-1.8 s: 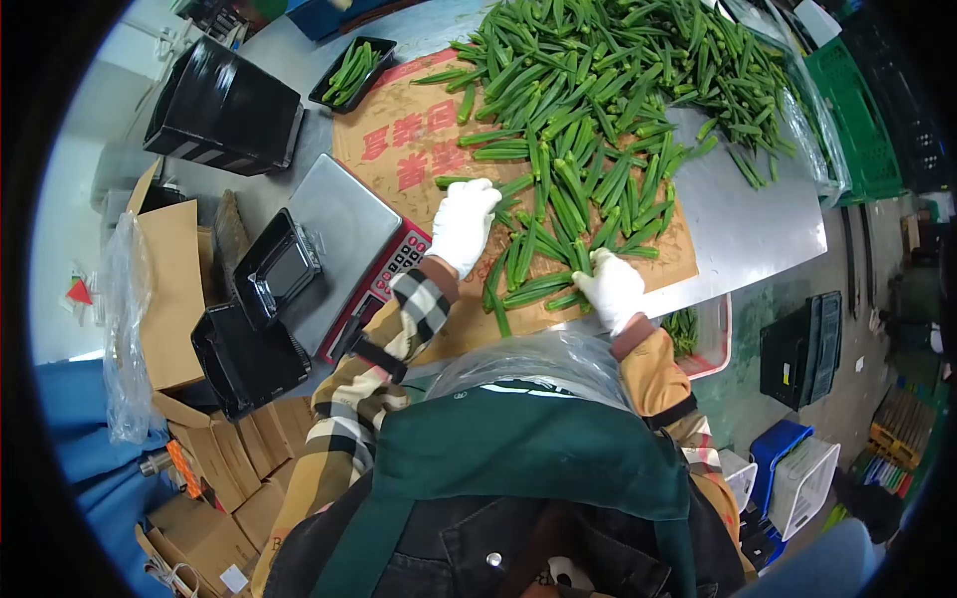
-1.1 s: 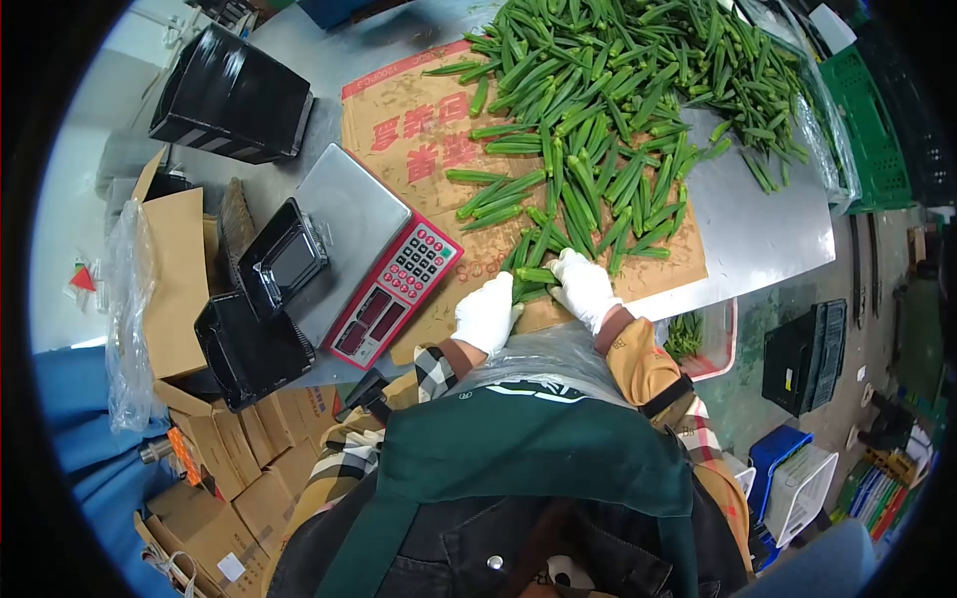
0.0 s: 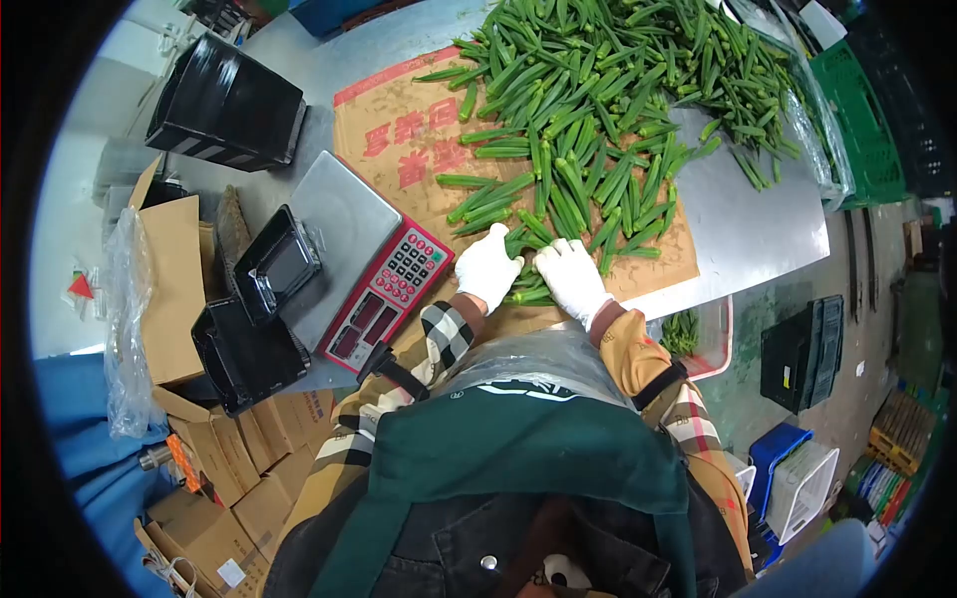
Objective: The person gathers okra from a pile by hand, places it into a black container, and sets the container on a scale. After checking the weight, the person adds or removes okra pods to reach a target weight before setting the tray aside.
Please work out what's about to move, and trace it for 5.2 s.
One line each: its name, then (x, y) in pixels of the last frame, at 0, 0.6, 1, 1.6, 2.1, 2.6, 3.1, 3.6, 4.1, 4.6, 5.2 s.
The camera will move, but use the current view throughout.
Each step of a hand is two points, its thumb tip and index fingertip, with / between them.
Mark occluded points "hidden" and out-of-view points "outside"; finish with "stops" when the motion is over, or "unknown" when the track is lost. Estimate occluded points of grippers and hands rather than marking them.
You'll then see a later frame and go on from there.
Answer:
black plastic tray: (278, 263) (278, 263) (278, 263) (278, 263) (278, 263) (337, 247) (333, 251) (333, 251) (333, 251) (330, 260) (337, 160)
bunch of green okra: (528, 265) (542, 266) (537, 262) (442, 258) (224, 263) (353, 225) (340, 247) (340, 247) (340, 247) (336, 270) (337, 163)
single okra pod: hidden hidden hidden hidden (507, 259) (507, 259) (517, 240) (324, 256) (324, 256) hidden hidden
left hand: (521, 261)/(501, 238) (492, 224)/(494, 217) (528, 253)/(531, 230) (387, 258)/(453, 211) (217, 274)/(218, 225) (368, 250)/(334, 199) (242, 286)/(226, 275) (277, 279)/(269, 264) (262, 280)/(252, 273) (304, 303)/(306, 298) (300, 198)/(300, 198)
right hand: (544, 273)/(540, 265) (548, 296)/(548, 274) (552, 266)/(547, 245) (457, 314)/(456, 211) (505, 262)/(500, 220) (533, 260)/(534, 228) (533, 266)/(534, 250) (401, 247)/(376, 213) (551, 290)/(546, 281) (547, 282)/(546, 282) (547, 282)/(549, 282)

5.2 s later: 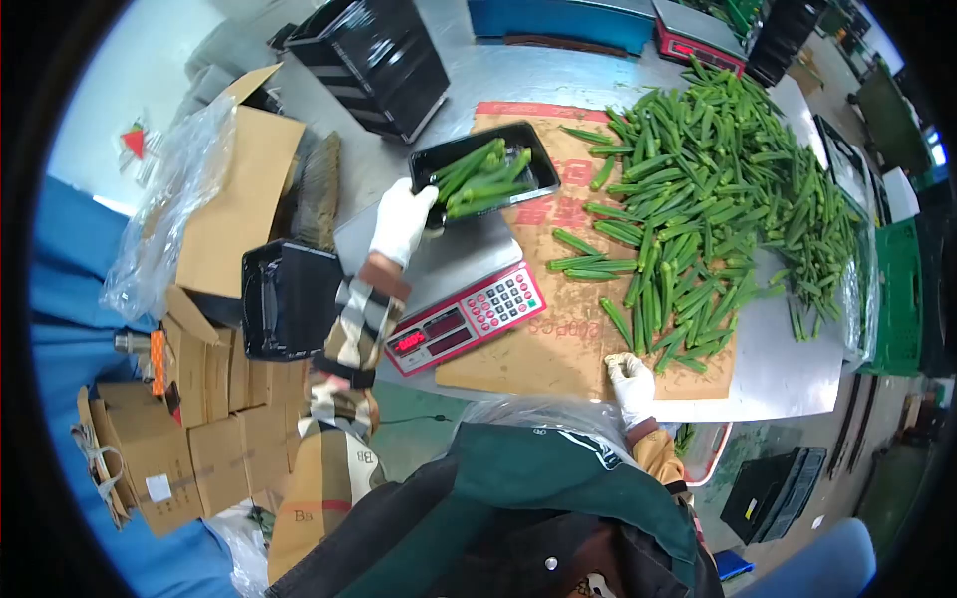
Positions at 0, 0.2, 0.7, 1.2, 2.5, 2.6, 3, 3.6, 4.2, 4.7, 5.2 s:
black plastic tray: (484, 173) (532, 119) (530, 89) stops
bunch of green okra: (481, 176) (531, 122) (530, 92) stops
bunch of green okra: hidden (651, 296) (651, 296) (649, 308) (623, 313) (619, 317) (613, 323) (612, 327) (496, 236) (432, 260) (432, 260)
black plastic tray: hidden hidden (292, 300) (292, 300) (292, 300) (292, 300) (292, 300) (251, 285) (444, 261) stops
left hand: (435, 191)/(431, 190) (498, 135)/(495, 139) (582, 214)/(583, 208) (583, 284)/(587, 259) (625, 297)/(627, 286) (620, 291)/(628, 288) (479, 252)/(466, 225) (255, 289)/(262, 290) (456, 305)/(386, 247) (433, 284)/(371, 241) (426, 258)/(414, 238)
right hand: (610, 361)/(610, 361) (611, 367)/(610, 360) (666, 308)/(682, 292) (656, 313)/(673, 300) (625, 321)/(629, 304) (615, 325)/(620, 304) (629, 331)/(607, 312) (623, 327)/(600, 318) (479, 261)/(474, 222) (661, 296)/(661, 281) (694, 348)/(724, 356)

